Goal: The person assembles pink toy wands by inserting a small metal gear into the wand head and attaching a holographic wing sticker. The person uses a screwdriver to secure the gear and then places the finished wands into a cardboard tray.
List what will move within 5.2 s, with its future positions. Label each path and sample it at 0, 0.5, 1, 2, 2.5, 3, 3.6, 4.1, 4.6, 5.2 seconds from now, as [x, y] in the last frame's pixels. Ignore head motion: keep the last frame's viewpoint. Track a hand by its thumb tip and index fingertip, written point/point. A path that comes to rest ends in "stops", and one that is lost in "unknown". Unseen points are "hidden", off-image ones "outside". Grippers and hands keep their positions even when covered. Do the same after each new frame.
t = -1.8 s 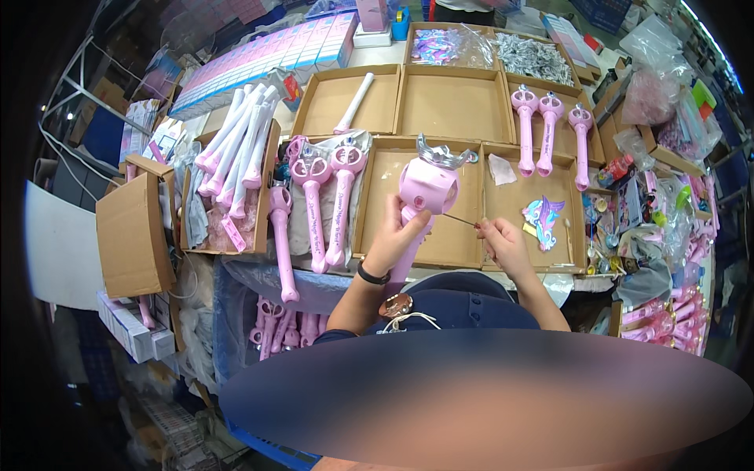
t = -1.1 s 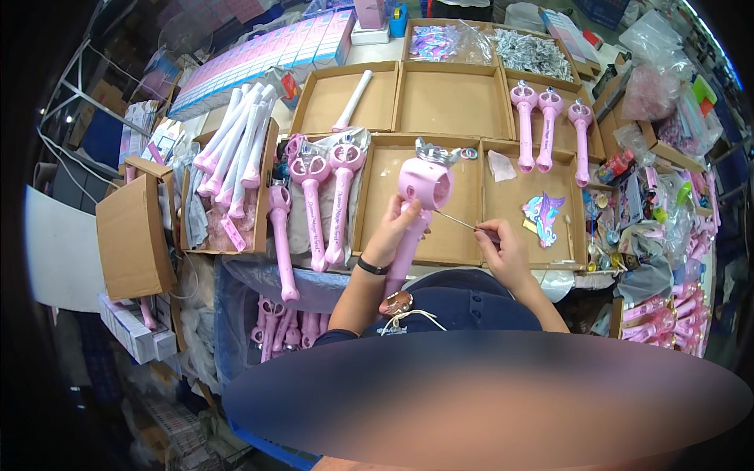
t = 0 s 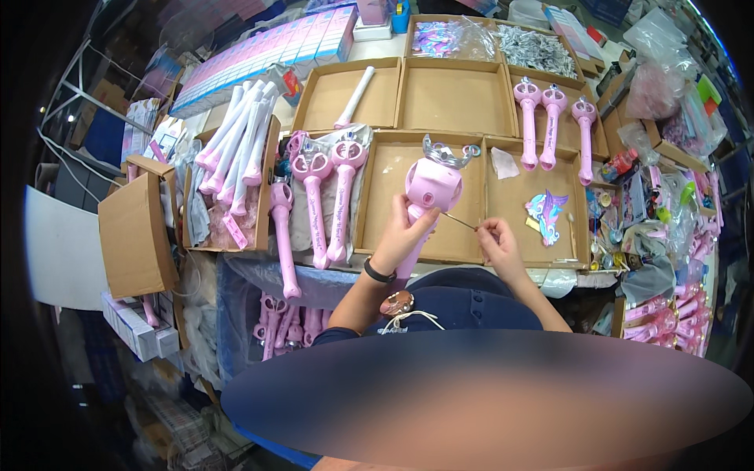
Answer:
pink toy wand with silver crown: [421, 218] [422, 220] [419, 217] [417, 219] [420, 220] [420, 221] [438, 172] [433, 182] [433, 181] [408, 181]
thin metal screwdriver: [470, 226] [474, 228] [472, 226] [471, 225] [472, 224] [473, 226] [474, 236] [486, 224] [516, 128] [471, 181]
left hand: [436, 211]/[421, 198] [440, 216]/[422, 201] [428, 204]/[421, 194] [413, 195]/[426, 197] [421, 199]/[426, 199] [439, 223]/[416, 189] [440, 168]/[431, 140] [442, 187]/[438, 154] [440, 192]/[445, 164] [372, 146]/[426, 154]
right hand: [479, 231]/[479, 229] [480, 230]/[484, 232] [487, 224]/[481, 241] [473, 234]/[483, 228] [473, 232]/[481, 227] [481, 225]/[477, 232] [446, 250]/[466, 232] [454, 244]/[474, 228] [478, 143]/[490, 139] [478, 194]/[478, 187]

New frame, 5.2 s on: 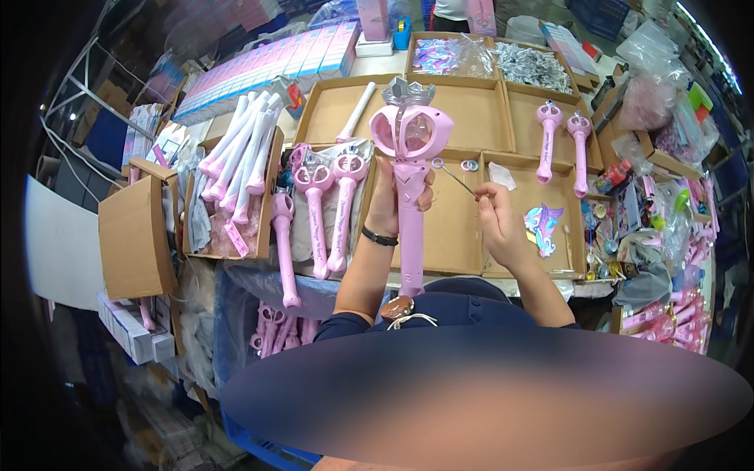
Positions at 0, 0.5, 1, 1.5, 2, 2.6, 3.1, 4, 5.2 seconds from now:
pink toy wand with silver crown: [410, 192] [422, 202] [418, 220] [427, 243] [435, 232] [425, 229] [428, 231] [432, 230] [409, 208]
thin metal screwdriver: [470, 192] [474, 200] [477, 224] [481, 244] [479, 245] [477, 231] [477, 238] [476, 241] [502, 225]
left hand: [376, 157]/[427, 167] [403, 181]/[432, 179] [436, 225]/[433, 195] [450, 244]/[448, 209] [439, 239]/[435, 195] [446, 229]/[435, 192] [451, 234]/[440, 198] [451, 231]/[436, 190] [413, 194]/[416, 181]
right hand: [477, 204]/[477, 198] [486, 211]/[490, 203] [480, 234]/[484, 225] [484, 248]/[480, 250] [486, 242]/[476, 256] [484, 246]/[488, 235] [485, 249]/[489, 240] [480, 250]/[483, 253] [509, 235]/[507, 252]

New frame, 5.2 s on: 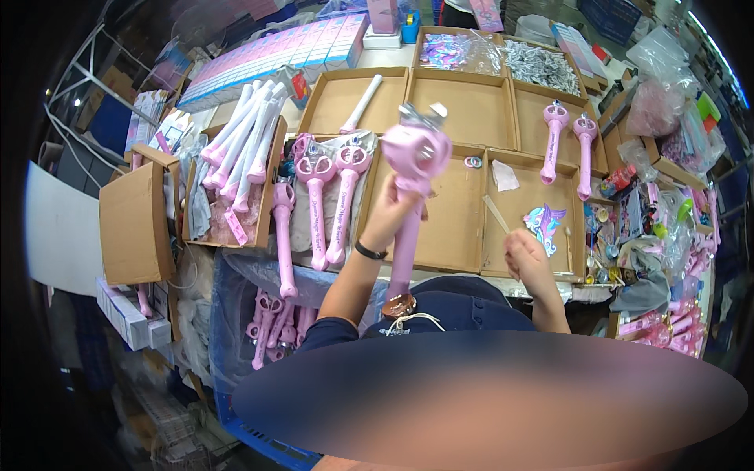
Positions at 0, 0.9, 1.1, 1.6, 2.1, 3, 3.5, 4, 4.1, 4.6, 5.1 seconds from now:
pink toy wand with silver crown: [410, 203] [405, 201] [424, 199] [414, 184] [426, 181] [421, 190] [390, 190] [402, 193] [403, 196] [406, 208] [402, 204]
thin metal screwdriver: [503, 224] [492, 224] [474, 185] [455, 248] [470, 253] [470, 257] [482, 211] [453, 193] [453, 195] [462, 208] [470, 216]
left hand: [414, 188]/[418, 176] [417, 207]/[419, 184] [436, 214]/[434, 179] [387, 179]/[417, 153] [433, 183]/[443, 171] [435, 197]/[441, 183] [356, 155]/[393, 133] [388, 162]/[412, 145] [395, 168]/[411, 147] [432, 203]/[400, 149] [408, 185]/[399, 151]
right hand: [510, 234]/[507, 252] [492, 236]/[488, 242] [474, 209]/[475, 199] [435, 251]/[455, 233] [444, 257]/[468, 247] [445, 263]/[468, 251] [470, 236]/[472, 233] [460, 205]/[461, 196] [461, 208]/[462, 198] [471, 214]/[461, 222] [475, 228]/[478, 228]

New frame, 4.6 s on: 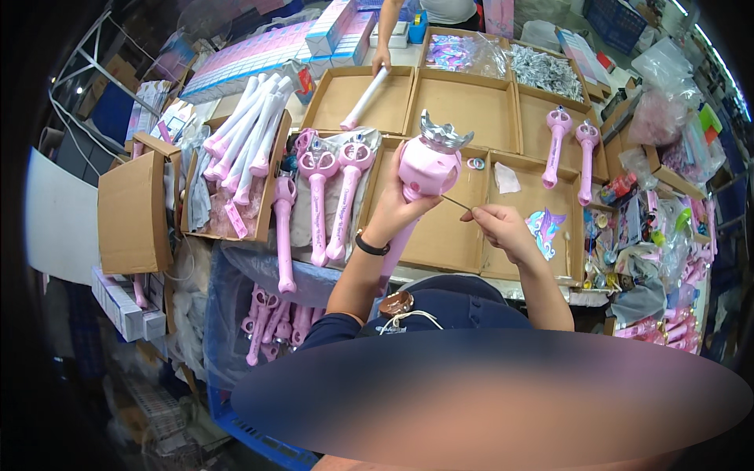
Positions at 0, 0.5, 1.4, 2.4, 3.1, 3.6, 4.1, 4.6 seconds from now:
pink toy wand with silver crown: [411, 206] [407, 202] [441, 171] [448, 188] [532, 135] stops
pink toy wand with silver crown: [348, 193] [348, 193] [348, 193] [348, 193] [348, 193] [358, 174] [399, 174] [425, 195]
thin metal screwdriver: [467, 208] [473, 216] [481, 230] [494, 226] [511, 228] [520, 229] [499, 221] [478, 237]
left hand: [436, 202]/[406, 147] [415, 183]/[405, 149] [449, 174]/[445, 153] [400, 150]/[423, 145] [373, 215]/[367, 212] [363, 172]/[352, 162] [408, 177]/[403, 157] [388, 175]/[417, 147]
right hand: [475, 214]/[464, 222] [478, 228]/[481, 229] [450, 248]/[474, 240] [466, 252]/[482, 247] [528, 151]/[538, 153] [504, 238]/[515, 233] [489, 233]/[493, 230] [462, 266]/[466, 251]

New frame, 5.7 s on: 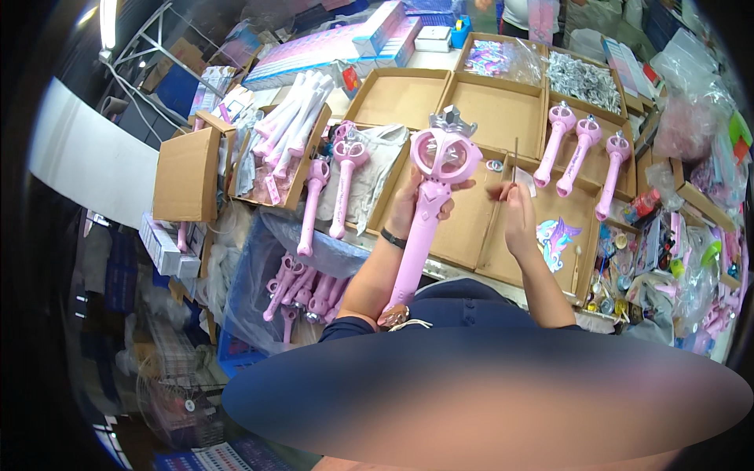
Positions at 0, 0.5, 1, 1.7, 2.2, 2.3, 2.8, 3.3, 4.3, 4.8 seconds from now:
pink toy wand with silver crown: [428, 211] [435, 211] [423, 227] [433, 238] [434, 239] [432, 240] [432, 239] [433, 244] stops
thin metal screwdriver: [515, 173] [490, 218] [475, 226] [481, 243] [483, 245] [485, 242] [484, 245] [481, 247] [487, 256] [476, 262]
left hand: [409, 162]/[456, 165] [434, 182]/[445, 181] [435, 211]/[430, 194] [451, 231]/[432, 199] [448, 229]/[431, 198] [440, 224]/[426, 197] [435, 222]/[430, 198] [437, 227]/[428, 201] [452, 247]/[419, 197] [454, 249]/[419, 199]
right hand: [493, 194]/[496, 189] [496, 231]/[501, 224] [481, 236]/[486, 229] [492, 239]/[491, 247] [491, 245]/[490, 249] [491, 248]/[494, 246] [489, 254]/[495, 252] [486, 254]/[492, 252] [492, 261]/[496, 257] [481, 268]/[486, 263]

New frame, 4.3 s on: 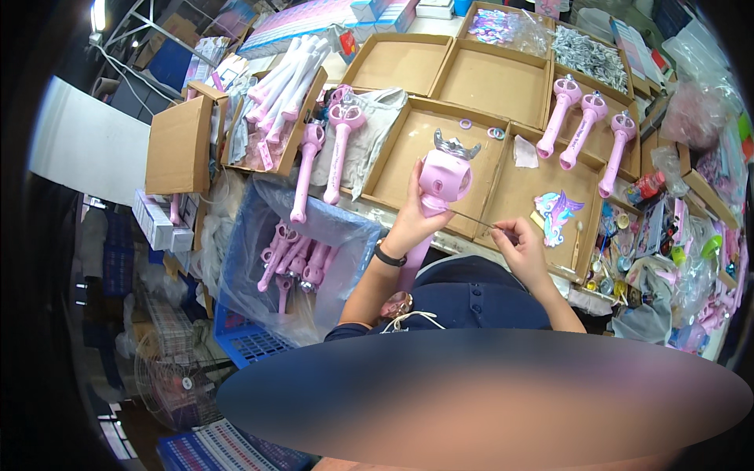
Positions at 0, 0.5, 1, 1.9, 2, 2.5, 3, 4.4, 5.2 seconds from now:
pink toy wand with silver crown: [432, 213] [434, 214] [436, 216] [420, 220] [410, 215] [416, 211] [420, 218] [417, 226] [458, 156]
thin metal screwdriver: [488, 225] [476, 230] [477, 231] [478, 228] [480, 221] [473, 224] [474, 229] [477, 242] [494, 219]
left hand: [451, 214]/[417, 160] [453, 215]/[417, 161] [451, 218]/[413, 165] [433, 207]/[423, 169] [399, 186]/[428, 179] [404, 187]/[428, 178] [444, 233]/[410, 168] [403, 201]/[428, 186] [466, 165]/[461, 142]
right hand: [493, 230]/[497, 227] [482, 236]/[487, 232] [484, 228]/[487, 247] [483, 234]/[481, 242] [487, 233]/[486, 234] [480, 231]/[482, 230] [475, 237]/[479, 238] [480, 234]/[486, 252] [461, 241]/[483, 225]

